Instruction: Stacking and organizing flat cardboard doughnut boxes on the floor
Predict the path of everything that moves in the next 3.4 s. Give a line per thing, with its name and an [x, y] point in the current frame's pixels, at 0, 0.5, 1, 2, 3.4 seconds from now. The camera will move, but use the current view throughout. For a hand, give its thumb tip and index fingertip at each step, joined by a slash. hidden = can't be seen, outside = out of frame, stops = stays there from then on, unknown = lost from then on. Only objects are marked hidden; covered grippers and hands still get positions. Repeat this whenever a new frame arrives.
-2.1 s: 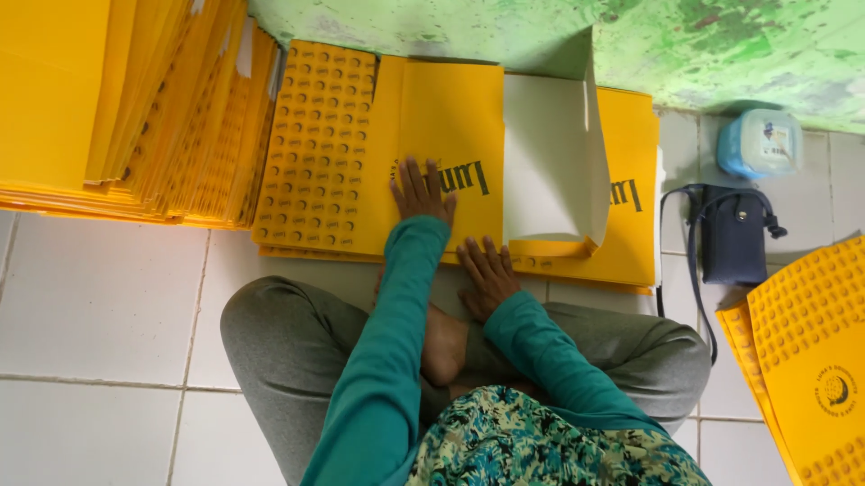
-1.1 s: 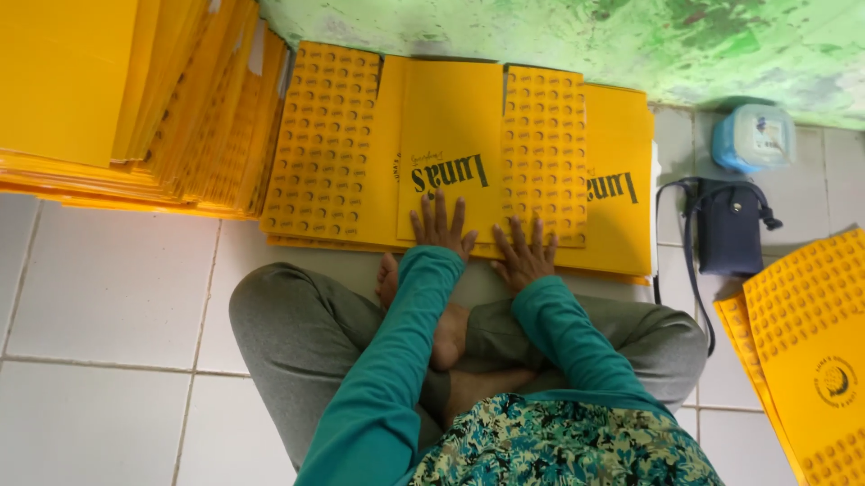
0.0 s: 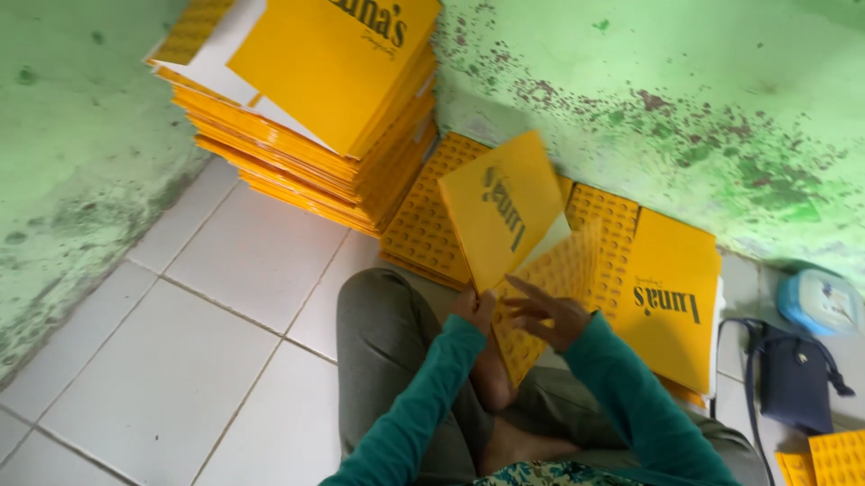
yellow Luna's cardboard doughnut box: [520, 250] [551, 188] outside [289, 57] [285, 61]
left hand: [492, 290]/[484, 271] [441, 137]/[437, 163] outside [295, 98]/[275, 67] [259, 86]/[266, 82]
right hand: [517, 315]/[512, 270] [640, 197]/[631, 165] [407, 2]/outside [318, 51]/[325, 18] [322, 15]/outside

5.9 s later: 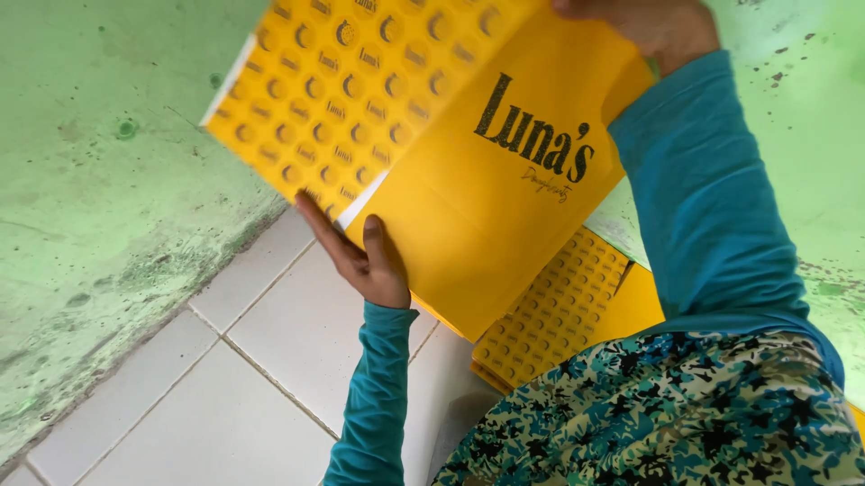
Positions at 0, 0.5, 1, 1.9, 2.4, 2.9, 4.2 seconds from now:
yellow Luna's cardboard doughnut box: [432, 135] [439, 151] [431, 155] [449, 156] [450, 151] [448, 145] [434, 139]
left hand: [368, 221]/[302, 203] [381, 232]/[331, 186] [387, 231]/[363, 195] [401, 233]/[388, 199] [396, 206]/[356, 174] [412, 188]/[349, 163] [577, 422]/[582, 401]
right hand: [559, 5]/outside [499, 49]/[512, 18] [525, 65]/[511, 4] [483, 127]/[504, 84] [545, 147]/[535, 112] [625, 214]/[642, 173] outside/[678, 481]

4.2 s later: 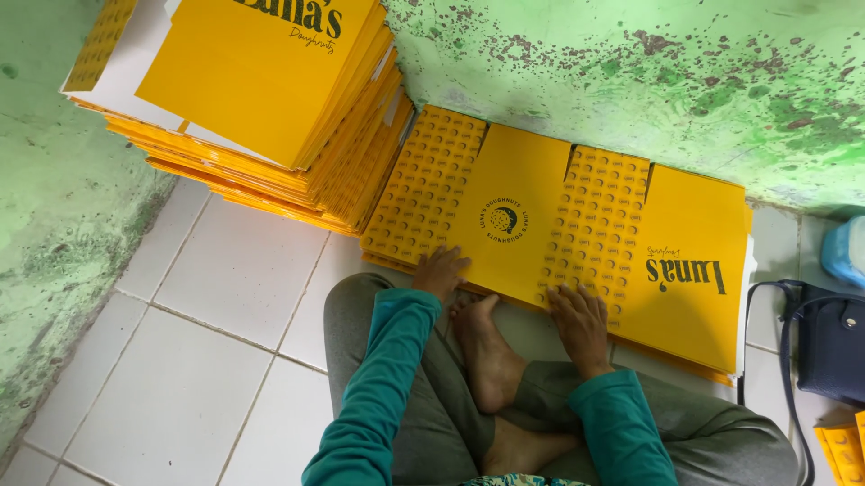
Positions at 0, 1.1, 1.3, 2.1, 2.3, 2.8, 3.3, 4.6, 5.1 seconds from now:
yellow Luna's cardboard doughnut box: [230, 68] [236, 56] [243, 50] [251, 59] [252, 62] [248, 79] stops
left hand: [466, 277]/[470, 260] [351, 71]/[335, 28] [348, 67]/[339, 31] [365, 101]/[358, 66] [363, 97]/[357, 67] [398, 96]/[388, 50] [474, 275]/[477, 248] [363, 161]/[369, 149] [361, 162]/[366, 147]
right hand: [547, 310]/[548, 291] [430, 90]/[423, 85] [390, 10]/[385, 28] [392, 27]/[387, 38] [419, 49]/[416, 46] [515, 294]/[515, 267] [528, 300]/[531, 275] [407, 82]/[405, 83] [404, 87]/[411, 84]

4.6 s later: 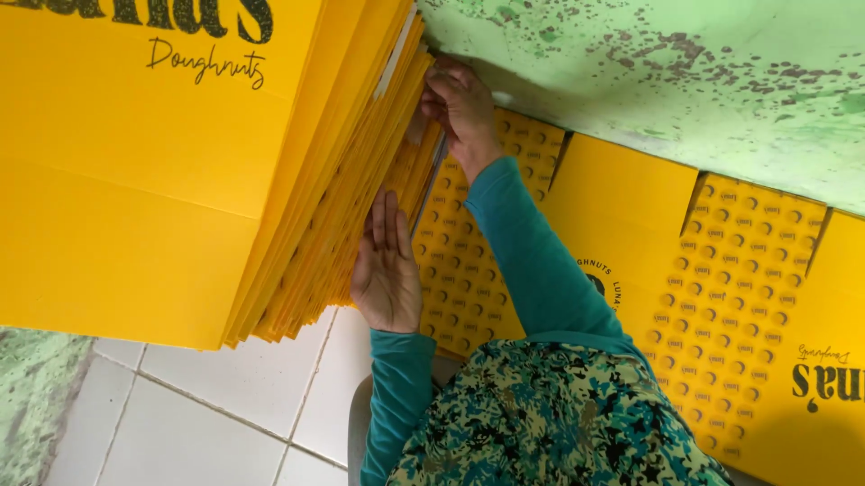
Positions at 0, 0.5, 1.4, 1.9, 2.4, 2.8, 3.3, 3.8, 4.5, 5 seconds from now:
left hand: [363, 241]/[372, 203] [360, 240]/[368, 202] [351, 243]/[361, 203] [348, 246]/[368, 222] [353, 247]/[366, 212] [357, 241]/[369, 207] [361, 238]/[375, 205] [363, 239]/[377, 206] [410, 238]/[410, 218] [526, 346]/[525, 303]
right hand: [430, 74]/[428, 73] [426, 74]/[437, 68] [430, 79]/[435, 63] [429, 90]/[434, 76] [427, 80]/[433, 82] [423, 80]/[425, 82] [430, 70]/[432, 78] [436, 75]/[428, 71] [498, 287]/[497, 272] [606, 418]/[602, 390]

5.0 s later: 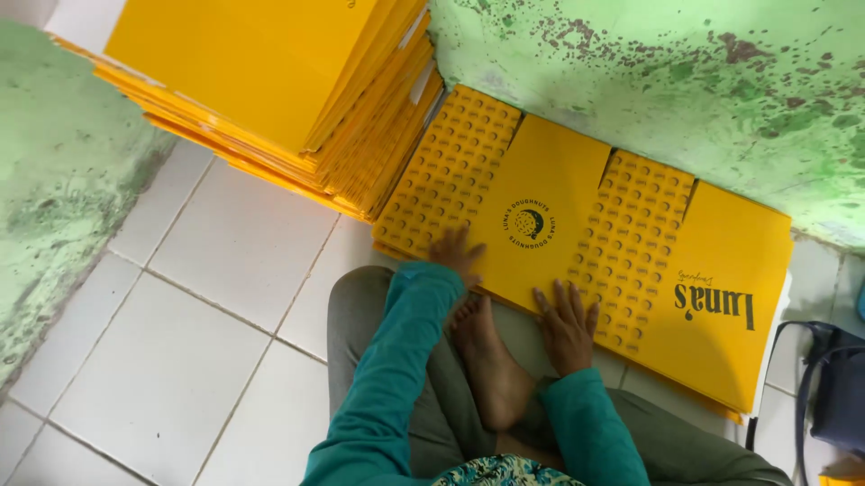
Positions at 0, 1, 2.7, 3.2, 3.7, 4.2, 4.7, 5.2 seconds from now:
yellow Luna's cardboard doughnut box: [581, 236] [581, 236] hidden [678, 158] [606, 242] [607, 228] stops
left hand: [482, 273]/[484, 240] [497, 273]/[505, 257] [565, 333]/[554, 279] [557, 279]/[594, 291] [491, 274]/[496, 271] [485, 270]/[490, 267] [486, 266]/[486, 263] [504, 248]/[492, 219]
right hand: [539, 317]/[536, 289] [552, 302]/[550, 295] unknown

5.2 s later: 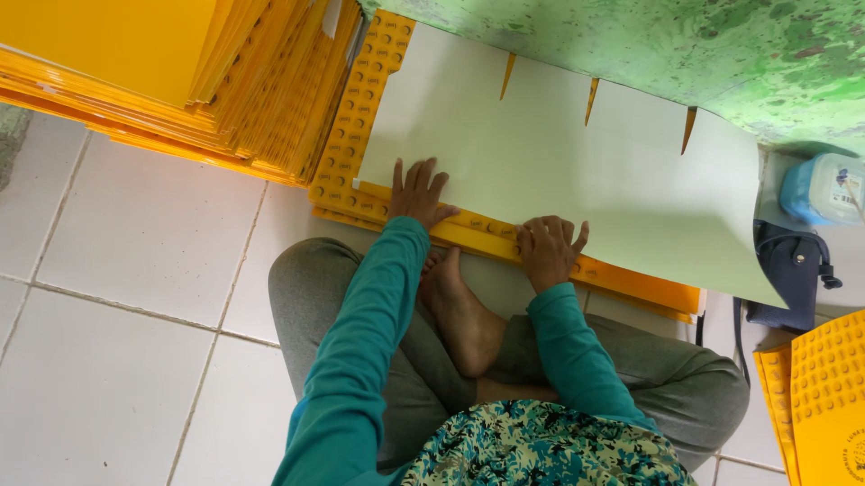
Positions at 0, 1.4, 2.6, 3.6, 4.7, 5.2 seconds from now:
yellow Luna's cardboard doughnut box: [561, 165] [564, 160] [545, 168] [502, 155] [512, 158] [534, 169]
left hand: [460, 207]/[443, 177] [420, 188]/[382, 150] [639, 278]/[637, 238] [563, 260]/[568, 229] [402, 203]/[343, 161] [384, 181]/[324, 153]
right hand: [522, 227]/[528, 231] [679, 283]/[690, 258] [712, 277]/[737, 281] [583, 256]/[601, 222] [534, 263]/[534, 232] [460, 258]/[452, 233]

